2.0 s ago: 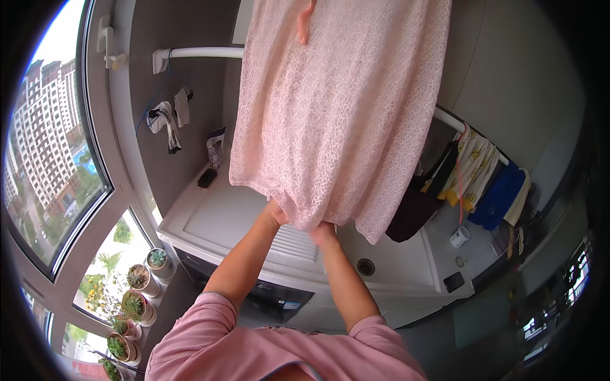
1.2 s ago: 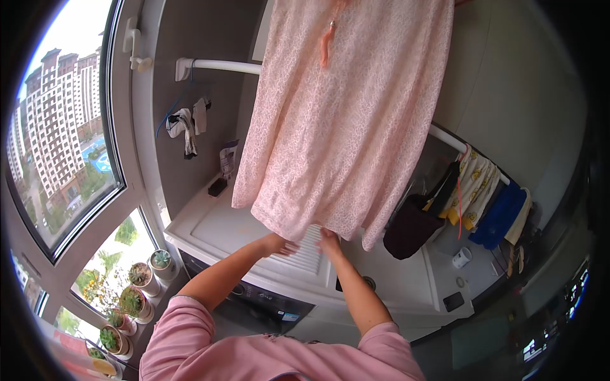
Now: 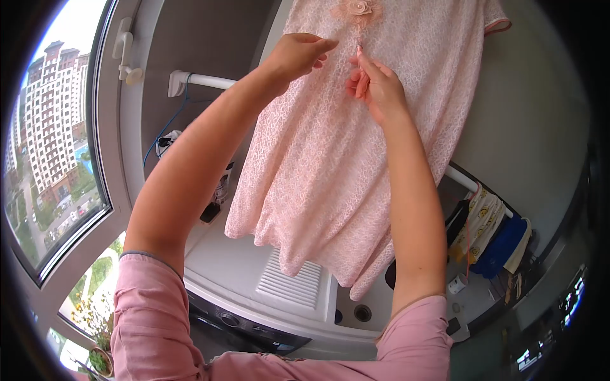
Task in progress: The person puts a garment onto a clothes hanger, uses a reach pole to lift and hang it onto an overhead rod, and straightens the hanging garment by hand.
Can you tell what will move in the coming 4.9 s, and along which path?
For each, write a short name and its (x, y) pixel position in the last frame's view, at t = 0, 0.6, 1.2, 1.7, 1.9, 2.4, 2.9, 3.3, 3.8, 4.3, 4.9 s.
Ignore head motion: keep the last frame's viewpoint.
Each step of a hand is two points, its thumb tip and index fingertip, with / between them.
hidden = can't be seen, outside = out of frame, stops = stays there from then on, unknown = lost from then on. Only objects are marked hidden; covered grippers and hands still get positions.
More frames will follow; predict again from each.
pink patterned nightgown: (355, 129) (342, 134) (350, 140) stops
left hand: (340, 47)/(332, 58) (348, 49)/(345, 60) (352, 54)/(347, 62) (346, 47)/(340, 60) (347, 52)/(342, 62) (346, 47)/(339, 61) (346, 59)/(337, 67) (337, 67)/(329, 75) (332, 84)/(327, 93) (337, 53)/(325, 66) (342, 57)/(345, 63)
right hand: (361, 55)/(351, 65) (327, 108)/(325, 114) (321, 116)/(322, 128) (316, 102)/(315, 109) (342, 95)/(341, 99) (339, 89)/(339, 94) (344, 76)/(344, 77) (349, 76)/(349, 78) (351, 86)/(352, 96) (350, 68)/(342, 73) (340, 89)/(329, 94)

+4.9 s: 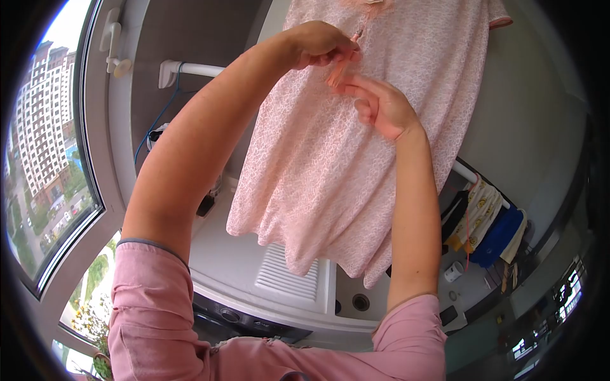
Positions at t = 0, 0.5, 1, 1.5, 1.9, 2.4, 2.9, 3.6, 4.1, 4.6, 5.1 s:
pink patterned nightgown: (359, 131) (358, 132) (355, 127) (355, 127) (354, 127) (354, 129) (356, 128) (357, 130) (357, 127) (337, 171) (323, 178)
left hand: (356, 46)/(358, 53) (357, 49)/(351, 59) (360, 45)/(354, 57) (351, 62)/(347, 67) (355, 61)/(349, 65) (339, 88)/(342, 89) (353, 66)/(355, 81) (320, 59)/(320, 71) (333, 94)/(323, 89) (201, 291)/(199, 289) (296, 220)/(286, 194)
right hand: (354, 80)/(340, 85) (344, 84)/(335, 89) (339, 85)/(328, 90) (362, 38)/(355, 46) (358, 37)/(359, 43) (359, 36)/(357, 42) (351, 36)/(354, 41) (333, 77)/(338, 85) (307, 136)/(310, 145) (332, 313)/(329, 315) (334, 250)/(344, 231)

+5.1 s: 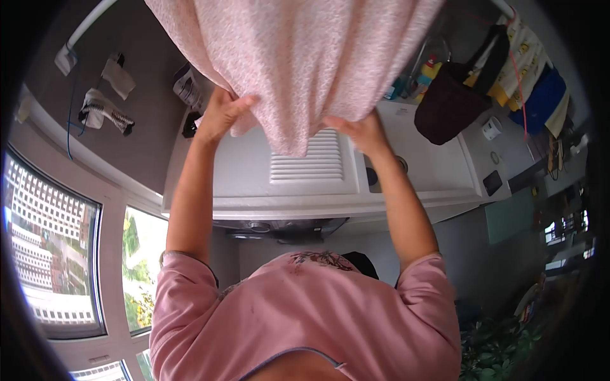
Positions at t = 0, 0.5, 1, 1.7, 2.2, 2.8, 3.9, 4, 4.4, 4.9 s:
pink patterned nightgown: (300, 33) outside outside outside outside outside outside outside (298, 78) (359, 92)
left hand: (255, 97)/(238, 69) (307, 64)/(303, 52) (320, 49)/(314, 42) (316, 2)/outside (326, 27)/(308, 12) (336, 98)/(334, 69) (310, 69)/(300, 60) (299, 82)/(290, 72) (214, 154)/(206, 146) (224, 219)/(207, 202)
right hand: (329, 120)/(339, 87) (334, 90)/(337, 70) (294, 100)/(282, 87) (302, 51)/(310, 43) (303, 67)/(307, 53) (308, 117)/(295, 107) (284, 96)/(286, 83) (299, 113)/(300, 96) (367, 131)/(354, 128) (366, 180)/(374, 173)

